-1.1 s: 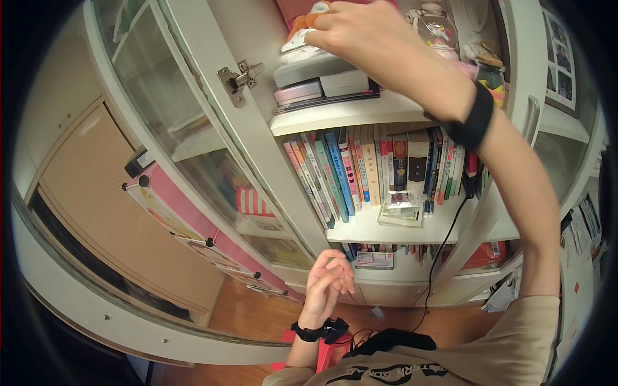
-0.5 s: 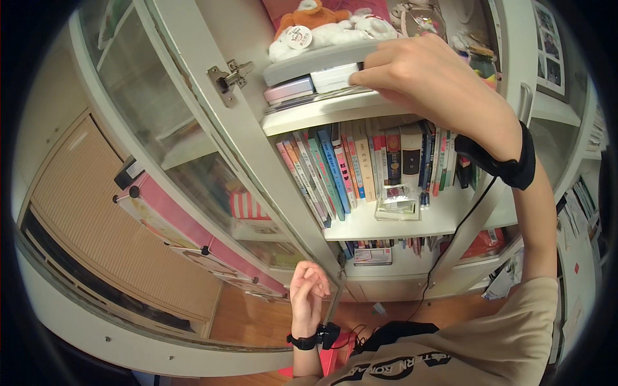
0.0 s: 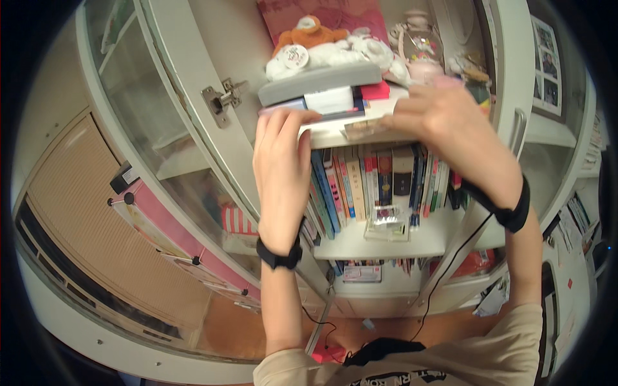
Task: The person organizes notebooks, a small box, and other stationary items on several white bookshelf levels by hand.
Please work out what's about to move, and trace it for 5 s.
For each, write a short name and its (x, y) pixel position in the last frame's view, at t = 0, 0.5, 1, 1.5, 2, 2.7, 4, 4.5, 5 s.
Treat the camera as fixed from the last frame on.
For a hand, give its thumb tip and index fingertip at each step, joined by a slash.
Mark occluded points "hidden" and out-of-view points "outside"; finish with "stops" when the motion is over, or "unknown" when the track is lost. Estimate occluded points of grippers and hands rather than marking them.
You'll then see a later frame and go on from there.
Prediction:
brown illustrated card: (367, 128) (378, 136) (385, 139) (341, 119) (376, 113) (384, 107) (365, 100) (365, 100) hidden
left hand: (304, 133)/(312, 118) (333, 120)/(338, 117) (330, 117)/(344, 109) (321, 109)/(343, 103) (347, 129)/(344, 117) (369, 116)/(372, 110) (385, 229)/(382, 213) (382, 231)/(391, 209) (325, 288)/(335, 278)
right hand: (413, 127)/(395, 117) (418, 142)/(415, 134) (434, 141)/(415, 126) (376, 111)/(375, 111) (413, 114)/(415, 105) (423, 118)/(416, 100) (402, 254)/(408, 240) (404, 253)/(409, 240) (403, 251)/(407, 235)

